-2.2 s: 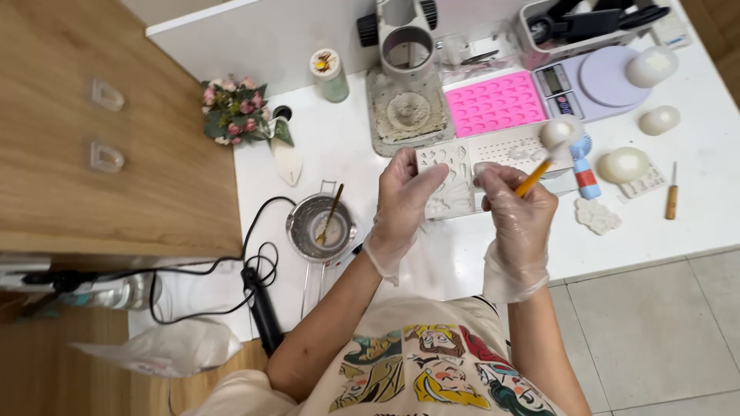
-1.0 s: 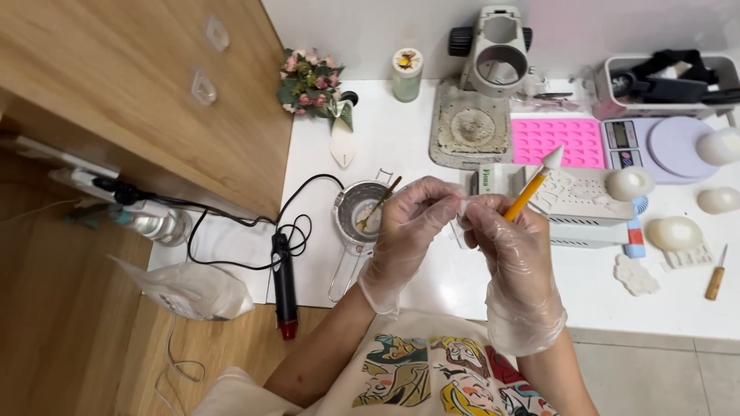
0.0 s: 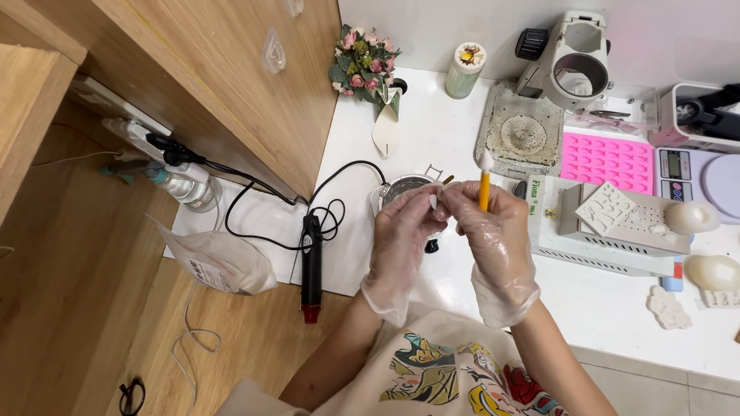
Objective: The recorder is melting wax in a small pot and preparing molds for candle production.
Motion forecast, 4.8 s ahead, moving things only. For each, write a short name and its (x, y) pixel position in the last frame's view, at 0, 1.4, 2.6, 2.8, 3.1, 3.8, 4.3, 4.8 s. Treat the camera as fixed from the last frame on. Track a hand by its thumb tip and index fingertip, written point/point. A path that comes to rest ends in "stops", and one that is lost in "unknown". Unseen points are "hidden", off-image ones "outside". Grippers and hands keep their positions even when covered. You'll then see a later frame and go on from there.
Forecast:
white silicone mold: (605, 209) (605, 209) (605, 209) (605, 209) (595, 208) (576, 206) (559, 204) (559, 211)
yellow-handled craft tool: (484, 188) (413, 178) (656, 233) outside outside (728, 271) (716, 269) (716, 269)
left hand: (424, 197)/(440, 189) (334, 235)/(340, 224) (557, 212)/(561, 207) (598, 212)/(603, 209) (606, 200)/(612, 198) (577, 236)/(578, 224) (581, 227)/(578, 224) (552, 207)/(554, 207)
right hand: (450, 195)/(442, 198) (411, 204)/(417, 201) (626, 235)/(603, 246) (720, 285)/(695, 293) (723, 297)/(702, 305) (703, 275)/(686, 283) (692, 274)/(673, 281) (689, 274)/(671, 282)

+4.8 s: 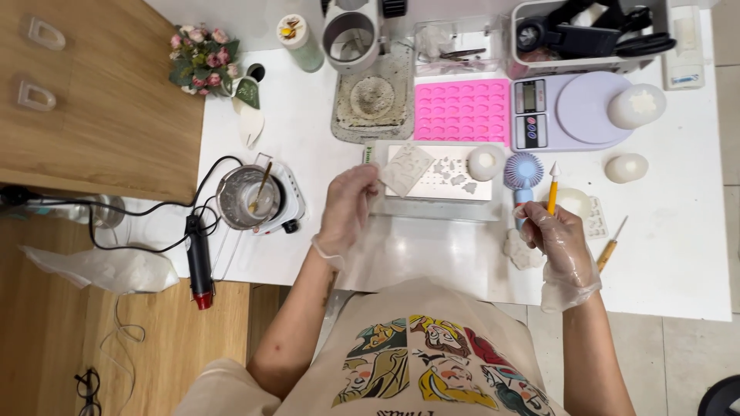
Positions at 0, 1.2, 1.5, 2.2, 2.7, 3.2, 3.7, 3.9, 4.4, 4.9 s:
yellow-handled craft tool: (553, 194) (184, 259) hidden outside (45, 303) (97, 287) (127, 275) outside stops
small steel melting pot: (249, 198) (233, 204) (218, 208) (187, 224) stops
gold stirring spoon: (261, 186) (261, 186) (261, 186) (261, 186) (261, 186) (261, 186) (261, 186) (261, 186) (255, 192) (253, 200)
left hand: (368, 171)/(376, 169) (238, 224)/(233, 212) (225, 235)/(223, 227) (191, 269)/(192, 262) (206, 257)/(208, 250) (203, 258)/(205, 248) (208, 260)/(208, 249) (220, 261)/(208, 244) (224, 256)/(210, 232) (226, 257)/(210, 231)
right hand: (531, 204)/(519, 215) (442, 197)/(439, 190) (369, 177)/(371, 167) (238, 205)/(245, 195) (314, 224)/(310, 219) (305, 232)/(300, 233) (323, 221)/(338, 211) (305, 198)/(324, 185) (258, 175)/(262, 171) (256, 199)/(256, 195)

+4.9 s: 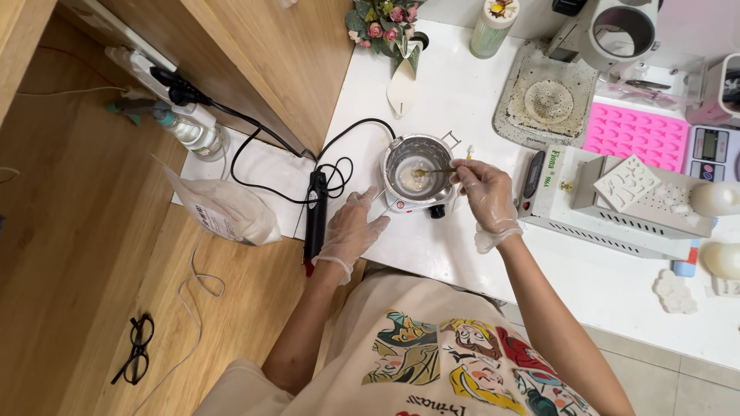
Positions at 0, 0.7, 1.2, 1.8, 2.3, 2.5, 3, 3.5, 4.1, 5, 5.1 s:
gold stirring spoon: (438, 171) (437, 173) (427, 154) (415, 159) (412, 160) (412, 163) (404, 165) (404, 166) (406, 169) (408, 176) (406, 176)
right hand: (459, 170)/(452, 167) (454, 171)/(451, 164) (442, 146)/(440, 147) (424, 155)/(421, 153) (419, 160)/(418, 158) (420, 159)/(416, 157) (416, 160)/(412, 157) (417, 161)/(414, 158) (417, 166)/(414, 166) (422, 168)/(416, 168) (423, 169)/(416, 170)

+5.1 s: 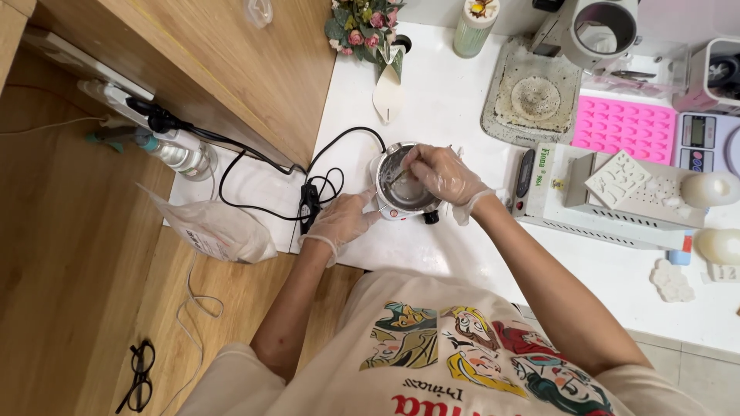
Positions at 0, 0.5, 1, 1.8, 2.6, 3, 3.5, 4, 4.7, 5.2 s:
gold stirring spoon: (400, 174) (405, 178) (409, 186) (417, 190) (430, 186) (429, 187) (432, 187) (430, 181) (431, 167) (434, 172)
left hand: (381, 217)/(375, 189) (381, 218)/(373, 189) (381, 218)/(373, 189) (384, 219)/(374, 192) (388, 219)/(377, 193) (390, 221)/(378, 194) (392, 216)/(377, 194) (404, 230)/(387, 219) (410, 221)/(414, 228) (410, 222)/(414, 229)
right hand: (416, 166)/(409, 168) (421, 163)/(414, 168) (421, 174)/(416, 176) (422, 183)/(425, 187) (438, 174)/(438, 176) (436, 180)/(437, 180) (443, 187)/(440, 184) (446, 186)/(439, 175) (442, 172)/(439, 163) (449, 180)/(445, 171)

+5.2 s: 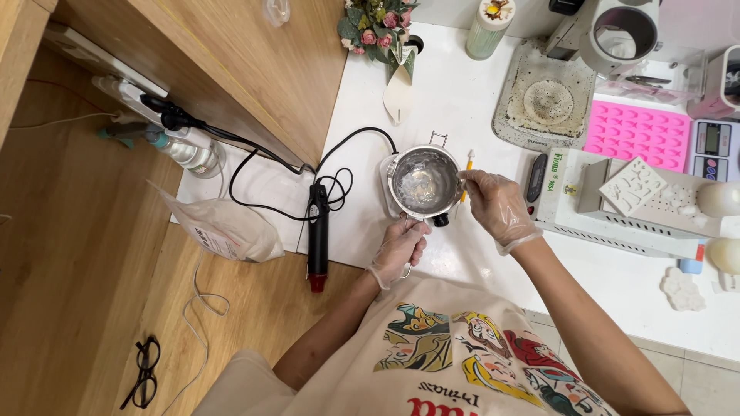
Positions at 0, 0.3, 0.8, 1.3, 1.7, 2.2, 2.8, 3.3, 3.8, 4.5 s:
small steel melting pot: (424, 181) (428, 180) (428, 181) (431, 180) (434, 181) (435, 181) (435, 181) (440, 182) (437, 181) (430, 178)
gold stirring spoon: (451, 177) (455, 179) (456, 175) (457, 181) (455, 177) (457, 168) (459, 189) (451, 171) (460, 187) (433, 202)
right hand: (467, 186)/(463, 176) (472, 187)/(469, 180) (474, 186)/(472, 178) (479, 207)/(473, 193) (473, 186)/(464, 178) (483, 184)/(466, 168) (485, 207)/(473, 193) (476, 187)/(465, 175) (490, 201)/(478, 191) (449, 211)/(445, 209)

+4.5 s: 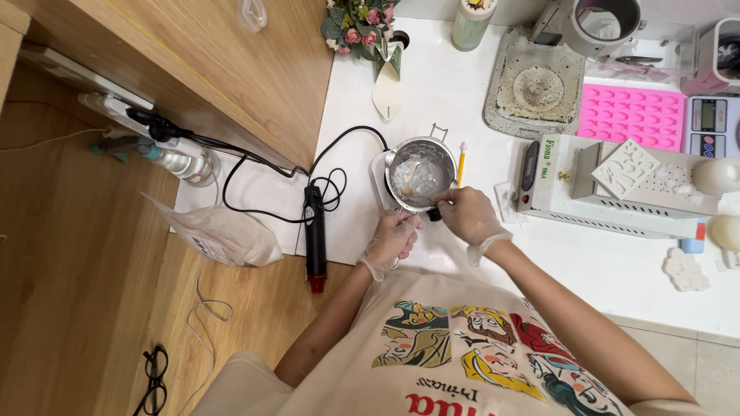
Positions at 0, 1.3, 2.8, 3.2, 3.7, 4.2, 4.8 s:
gold stirring spoon: (425, 198) (427, 169) (434, 174) (443, 167) (445, 175) (428, 189) (431, 168)
left hand: (417, 218)/(417, 228) (387, 214)/(378, 189) stops
right hand: (442, 206)/(438, 204) (443, 164)/(436, 164) (445, 180)/(438, 177) (453, 177)/(451, 181) (466, 180)/(457, 182) (444, 187)/(446, 191) (448, 170)/(449, 174)

